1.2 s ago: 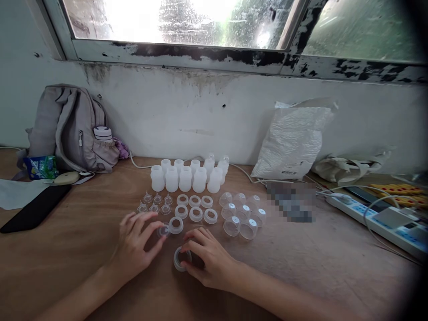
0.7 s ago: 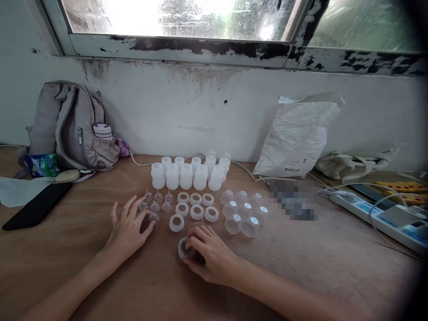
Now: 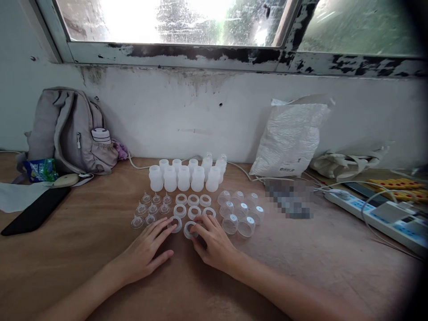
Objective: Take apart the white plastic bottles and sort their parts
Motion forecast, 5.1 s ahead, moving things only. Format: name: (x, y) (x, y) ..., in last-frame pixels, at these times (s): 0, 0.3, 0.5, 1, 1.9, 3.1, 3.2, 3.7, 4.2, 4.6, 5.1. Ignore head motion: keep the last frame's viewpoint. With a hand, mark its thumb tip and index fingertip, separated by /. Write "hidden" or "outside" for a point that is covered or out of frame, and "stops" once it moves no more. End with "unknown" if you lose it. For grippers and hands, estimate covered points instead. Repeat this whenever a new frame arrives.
white plastic bottle: (207, 166) (207, 166) (207, 166) (207, 166) (210, 188) (207, 198) (208, 198) (210, 205) (210, 237) (209, 208) (200, 217)
clear dome cap: (209, 156) (209, 156) (209, 156) (213, 160) (226, 171) (221, 186) (221, 186) (226, 188) (241, 201) (223, 184) (220, 194)
white screw ring: (208, 160) (208, 160) (208, 160) (211, 165) (219, 178) (215, 190) (215, 191) (219, 195) (231, 211) (218, 193) (213, 200)
clear silicone nipple: hidden hidden hidden hidden hidden hidden hidden hidden (241, 201) (231, 197) (220, 194)
left hand: (170, 250)/(179, 226) (170, 251)/(183, 230) (170, 251)/(180, 226) (164, 244)/(173, 220) (219, 194)/(215, 172) (208, 208)/(208, 192) (202, 202)/(201, 189) (214, 218)/(216, 200) (225, 247)/(235, 236) (227, 221)/(223, 208) (220, 229)/(219, 216)
right hand: (198, 238)/(192, 234) (199, 237)/(193, 234) (206, 210)/(200, 207) (204, 154)/(210, 157) (226, 162)/(221, 164) (221, 170)/(221, 166) (222, 169)/(222, 166) (227, 173)/(231, 169) (237, 174)/(241, 173) (224, 170)/(222, 159) (218, 174)/(233, 194)

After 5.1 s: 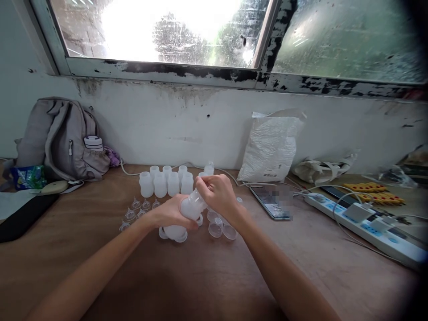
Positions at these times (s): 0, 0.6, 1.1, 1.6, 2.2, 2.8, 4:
white plastic bottle: (184, 218) (202, 242) (192, 213) (189, 212) (183, 213) (182, 220) (188, 233)
clear dome cap: (201, 195) (214, 189) (224, 172) (225, 180) (238, 204) (245, 235) (251, 233)
white screw ring: (196, 202) (215, 215) (202, 196) (201, 202) (195, 209) (194, 218) hidden
clear silicone nipple: (201, 195) (218, 204) (207, 188) (210, 197) (204, 206) (203, 216) hidden
left hand: (200, 227)/(200, 216) (217, 243)/(221, 232) (211, 221)/(205, 205) (199, 221)/(193, 210) (187, 225)/(183, 214) (183, 235)/(181, 219) (189, 232)/(191, 229)
right hand: (200, 178)/(212, 195) (205, 177)/(213, 194) (220, 160)/(220, 165) (219, 168)/(217, 172) (237, 197)/(236, 193) (242, 223)/(245, 217) (191, 252)/(187, 248)

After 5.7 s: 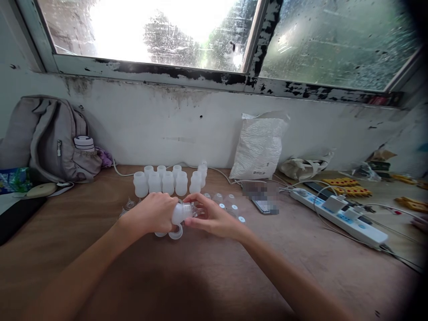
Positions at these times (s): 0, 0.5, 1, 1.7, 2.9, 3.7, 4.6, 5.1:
white plastic bottle: (175, 215) (177, 209) (165, 211) (159, 201) (191, 163) (188, 172) stops
white screw ring: (188, 212) (191, 206) (191, 207) (196, 222) (190, 242) (191, 240) (193, 227) (189, 244)
clear silicone nipple: (197, 211) (199, 204) (199, 206) (203, 219) (191, 239) (191, 238) (190, 225) (183, 244)
left hand: (174, 223)/(172, 216) (181, 215)/(180, 205) (178, 220)/(180, 204) (167, 197)/(178, 194) (187, 220)/(183, 211) (192, 240)/(192, 233) (188, 225)/(187, 226) (180, 250)/(183, 242)
right hand: (188, 221)/(185, 206) (194, 216)/(191, 197) (193, 216)/(189, 200) (197, 230)/(191, 211) (197, 157)/(195, 159) (191, 169)/(188, 170) (190, 233)/(191, 219) (181, 259)/(186, 241)

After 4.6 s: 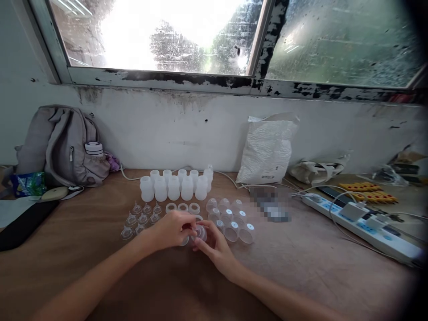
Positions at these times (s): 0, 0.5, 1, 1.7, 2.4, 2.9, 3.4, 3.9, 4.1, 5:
white screw ring: (199, 235) (195, 253) (191, 255) (192, 258) (197, 246) (197, 245) (197, 242) (196, 239) (196, 238) (197, 235)
clear silicone nipple: (197, 232) (189, 253) (186, 253) (186, 258) (186, 251) (174, 245) (154, 230) stops
left hand: (195, 232)/(193, 233) (186, 258)/(189, 249) (187, 255)/(187, 252) (187, 254)/(186, 256) (184, 249)/(185, 247) (171, 247)/(179, 239) (160, 227)/(158, 224) (158, 226)/(158, 222) (160, 229)/(164, 224) (177, 256)/(187, 237)
right hand: (197, 240)/(197, 226) (187, 267)/(192, 248) (190, 266)/(189, 250) (189, 266)/(190, 252) (195, 252)/(192, 237) (197, 252)/(196, 245) (203, 250)/(194, 240) (203, 248)/(194, 242) (203, 247)/(195, 240) (203, 250)/(192, 236)

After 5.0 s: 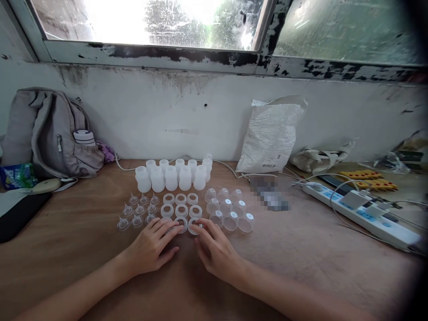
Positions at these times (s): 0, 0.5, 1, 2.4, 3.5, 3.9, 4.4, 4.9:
white plastic bottle: (207, 168) (207, 168) (230, 170) (215, 290) outside (208, 276) (214, 293) (216, 299)
clear dome cap: (209, 157) (230, 159) (255, 161) (227, 250) (231, 262) (220, 237) (227, 239) (230, 244)
white screw ring: (208, 161) (225, 162) (245, 163) (221, 255) (224, 266) (214, 242) (222, 244) (224, 249)
left hand: (175, 247)/(185, 229) (177, 248)/(190, 240) (196, 249)/(200, 227) (222, 294)/(215, 276) (200, 305)/(218, 307) (219, 277)/(210, 264) (227, 293)/(221, 278) (226, 300)/(229, 287)
right hand: (201, 241)/(190, 228) (209, 157)/(210, 148) (246, 162)/(254, 156) (222, 245)/(225, 241) (223, 250)/(227, 250) (209, 238)/(210, 230) (219, 233)/(220, 223) (224, 238)/(223, 228)

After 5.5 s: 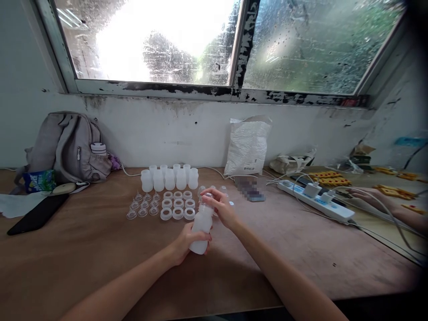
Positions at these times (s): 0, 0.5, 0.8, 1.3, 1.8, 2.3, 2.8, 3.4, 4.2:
white plastic bottle: (201, 235) (204, 237) (204, 237) (203, 252) (199, 238) (197, 234) (193, 228) (192, 242) (187, 219)
clear dome cap: (207, 203) (210, 208) (213, 207) (228, 195) (243, 190) (235, 191) stops
white screw ring: (205, 211) (209, 215) (211, 215) (215, 226) (204, 214) (200, 211) (198, 206) (196, 214) (198, 218)
clear silicone nipple: (207, 204) (210, 208) (213, 208) (218, 217) (206, 205) (201, 203) (201, 198) (202, 206) (204, 216)
left hand: (210, 237)/(212, 229) (215, 240)/(210, 234) (214, 242)/(212, 235) (204, 250)/(221, 252) (203, 232)/(213, 232) (202, 229)/(210, 229) (202, 227)/(200, 222) (194, 246)/(202, 241) (183, 220)/(189, 211)
right hand: (204, 197)/(203, 195) (203, 201)/(201, 198) (208, 200)/(204, 193) (227, 184)/(228, 184) (240, 184)/(245, 180) (235, 198)/(233, 184) (218, 189)/(216, 187) (184, 208)/(176, 195) (198, 214)/(196, 214)

